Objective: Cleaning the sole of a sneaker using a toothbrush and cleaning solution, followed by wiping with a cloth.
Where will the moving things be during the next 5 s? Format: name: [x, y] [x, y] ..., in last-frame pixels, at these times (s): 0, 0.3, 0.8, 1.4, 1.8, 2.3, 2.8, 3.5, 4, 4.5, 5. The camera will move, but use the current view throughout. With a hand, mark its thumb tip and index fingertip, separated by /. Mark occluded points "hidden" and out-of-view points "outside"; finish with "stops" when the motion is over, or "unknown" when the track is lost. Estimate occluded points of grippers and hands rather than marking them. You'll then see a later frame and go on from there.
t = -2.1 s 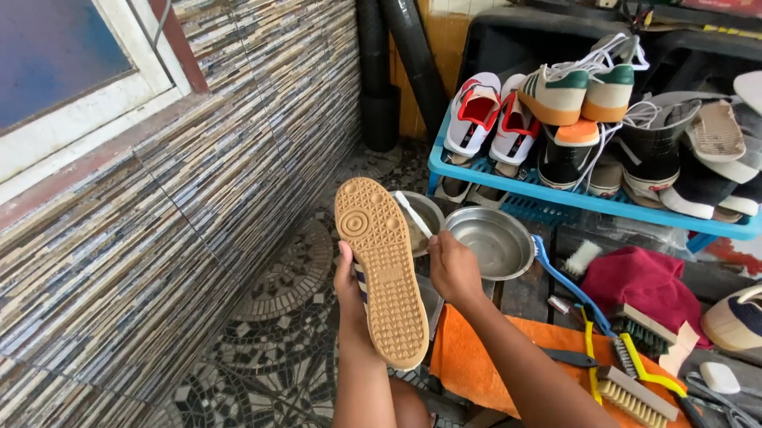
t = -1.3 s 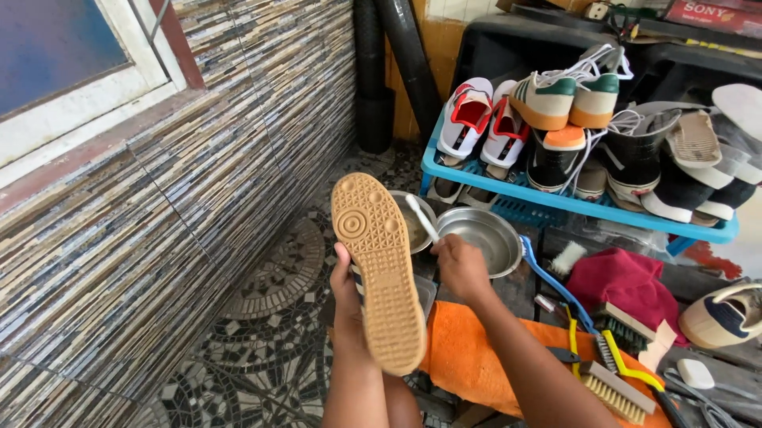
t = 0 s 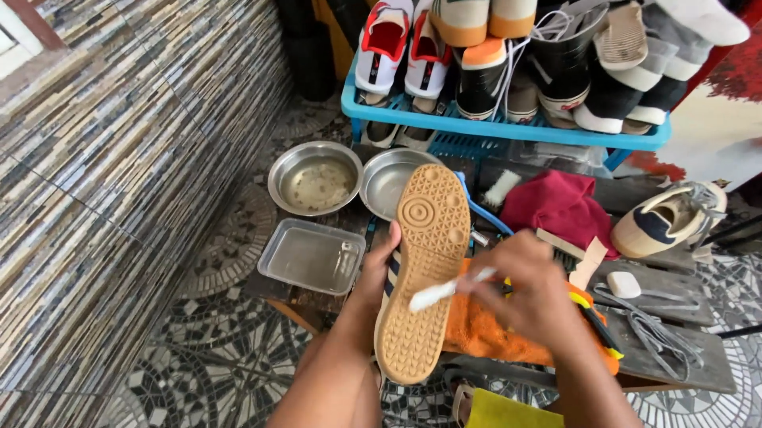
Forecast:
gum-soled sneaker with navy stripes: [421, 273] [420, 279] [425, 285] [425, 287] [430, 285] [436, 293] stops
white toothbrush: [455, 287] [455, 282] [436, 307] [450, 291] [433, 331] [429, 337] [450, 314] [447, 348] [477, 312] [469, 333] [459, 351]
left hand: [399, 222]/[436, 215] [396, 227]/[431, 217] [403, 230]/[445, 228] [403, 230]/[449, 232] [404, 233]/[463, 267] [413, 239]/[464, 247] [415, 234]/[475, 257] [407, 236]/[461, 241] [403, 236]/[447, 234] [402, 236]/[446, 233] [404, 236]/[460, 250]
right hand: [468, 282]/[470, 278] [463, 279]/[465, 275] [438, 312]/[450, 296] [450, 301]/[461, 283] [440, 337]/[447, 315] [434, 344]/[444, 317] [459, 321]/[470, 304] [448, 356]/[462, 327] [487, 316]/[495, 294] [477, 340]/[484, 323] [462, 357]/[470, 335]

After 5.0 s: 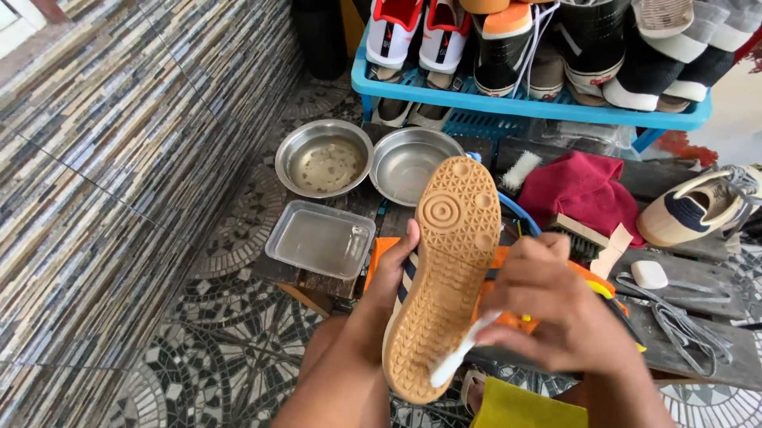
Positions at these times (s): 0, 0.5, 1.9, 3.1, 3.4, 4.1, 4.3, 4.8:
white toothbrush: [469, 342] [474, 317] [443, 327] [467, 312] [480, 275] [462, 316] [497, 274] [466, 330]
left hand: [413, 221]/[472, 236] [412, 218]/[463, 216] [420, 221]/[472, 236] [397, 217]/[430, 200] [408, 221]/[454, 216] [417, 224]/[481, 231] [417, 226]/[472, 228] [409, 221]/[462, 220]
right hand: [471, 349]/[481, 326] [484, 320]/[492, 301] [447, 338]/[461, 310] [470, 319]/[480, 305] [487, 275]/[501, 264] [467, 324]/[482, 300] [501, 282]/[518, 265] [472, 333]/[482, 318]

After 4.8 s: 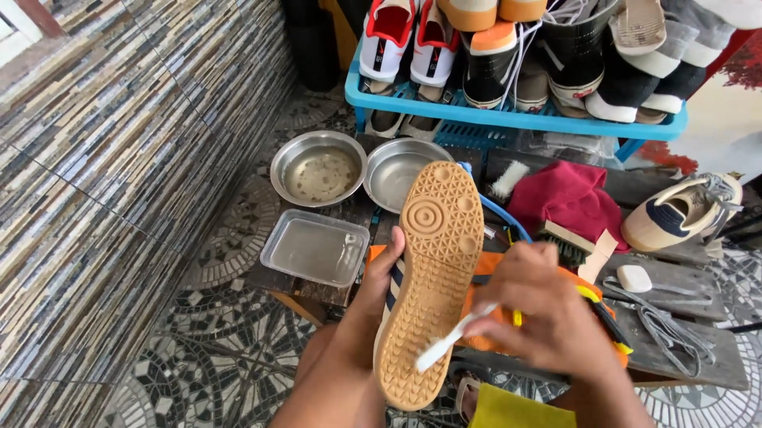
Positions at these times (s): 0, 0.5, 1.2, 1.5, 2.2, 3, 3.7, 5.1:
gum-soled sneaker with navy stripes: [427, 285] [426, 279] [397, 234] [415, 274] [462, 307] [451, 311] [441, 310] [443, 322]
white toothbrush: [458, 333] [472, 324] [560, 214] [565, 226] [591, 239] [549, 228] [493, 247] [498, 258]
left hand: [402, 228]/[453, 226] [401, 223]/[448, 221] [399, 279]/[372, 205] [456, 327]/[399, 224] [406, 268]/[443, 220] [418, 243]/[473, 251] [391, 245]/[449, 251] [419, 248]/[464, 273]
right hand: [464, 335]/[473, 321] [479, 329]/[485, 311] [571, 238]/[539, 233] [530, 236]/[502, 234] [522, 245]/[531, 255] [498, 244]/[503, 254] [504, 250]/[510, 249] [516, 256]/[532, 260]

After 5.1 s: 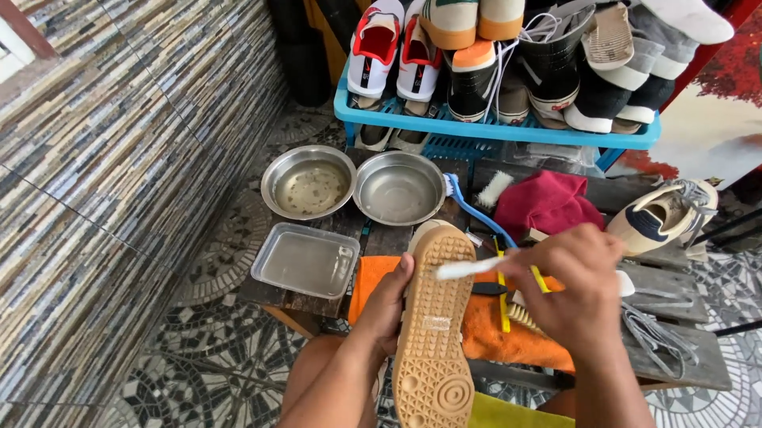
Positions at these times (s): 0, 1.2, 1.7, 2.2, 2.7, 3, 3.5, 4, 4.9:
gum-soled sneaker with navy stripes: [432, 329] [425, 325] [427, 330] [426, 331] [428, 332] [421, 325] [416, 326] [300, 313] [270, 307]
white toothbrush: [483, 265] [493, 251] [459, 285] [473, 266] [492, 248] [484, 248] [465, 280] [411, 239] [338, 262]
left hand: [407, 257]/[452, 280] [395, 247]/[448, 267] [411, 253]/[452, 282] [416, 255]/[441, 297] [414, 254]/[444, 286] [404, 245]/[450, 261] [391, 240]/[452, 265] [259, 238]/[331, 239] [206, 247]/[261, 230]
right hand: [500, 263]/[516, 267] [505, 249]/[522, 257] [471, 284]/[491, 285] [497, 256]/[506, 274] [510, 244]/[527, 252] [498, 239]/[508, 239] [483, 270]/[492, 279] [422, 242]/[425, 236] [352, 258]/[351, 258]

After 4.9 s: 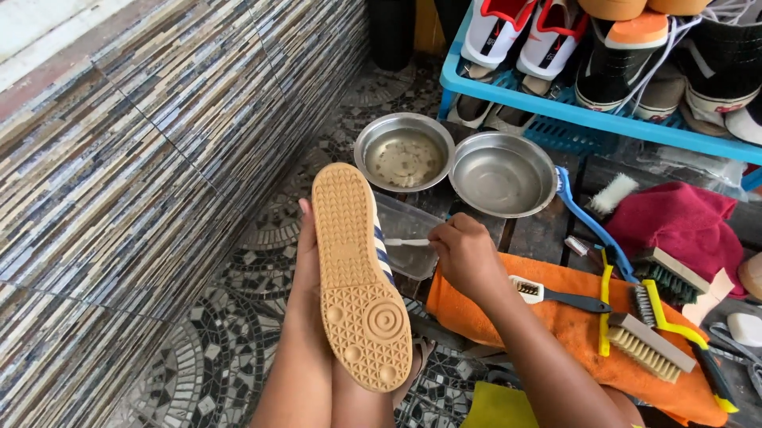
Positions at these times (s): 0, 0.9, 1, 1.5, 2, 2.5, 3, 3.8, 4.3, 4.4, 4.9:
gum-soled sneaker with navy stripes: [356, 277] [365, 272] [364, 273] [363, 272] [371, 271] [379, 263] [377, 258] [431, 274] [440, 278] stops
white toothbrush: [419, 243] [421, 238] [424, 231] [445, 226] [444, 225] [443, 167] [428, 146] [440, 135] [444, 141] [446, 131] [466, 137]
left hand: [309, 206]/[355, 197] [314, 205]/[365, 197] [314, 205]/[363, 197] [311, 205]/[362, 196] [317, 204]/[369, 196] [317, 196]/[371, 190] [314, 183]/[368, 182] [378, 184]/[433, 192] [393, 197]/[441, 199] [389, 197]/[426, 188] [391, 200]/[439, 203]
right hand: [435, 241]/[434, 241] [434, 237]/[435, 239] [437, 232]/[438, 231] [456, 234]/[471, 216] [462, 234]/[474, 221] [459, 168]/[461, 164] [436, 151]/[438, 140] [456, 147]/[459, 139] [459, 147]/[458, 142] [461, 142]/[462, 135] [485, 151]/[481, 135]

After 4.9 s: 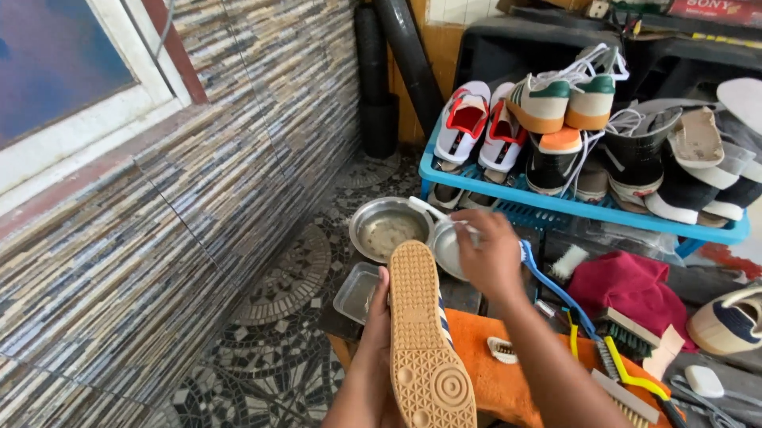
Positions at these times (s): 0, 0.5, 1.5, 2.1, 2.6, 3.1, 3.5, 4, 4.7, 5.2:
gum-soled sneaker with navy stripes: [426, 341] [454, 362] [454, 373] [455, 377] [450, 373] [458, 377] [465, 380] [478, 383] [477, 386] [472, 387]
white toothbrush: [443, 218] [509, 282] [501, 303] [513, 326] [522, 314] [491, 348] [513, 312] [526, 309] [547, 302] [534, 318]
left hand: [385, 269]/[425, 272] [424, 287]/[479, 308] [433, 301]/[478, 319] [435, 303]/[486, 327] [429, 296]/[476, 316] [445, 297]/[483, 319] [453, 301]/[486, 320] [460, 307]/[492, 326] [457, 311]/[494, 341] [454, 312]/[489, 333]
right hand: [459, 228]/[455, 216] [517, 289]/[521, 283] [521, 303]/[516, 306] [550, 322]/[544, 336] [538, 312]/[540, 315] [499, 346]/[506, 340] [540, 312]/[542, 320] [537, 311]/[544, 306] [557, 302]/[563, 299] [548, 324]/[552, 317]

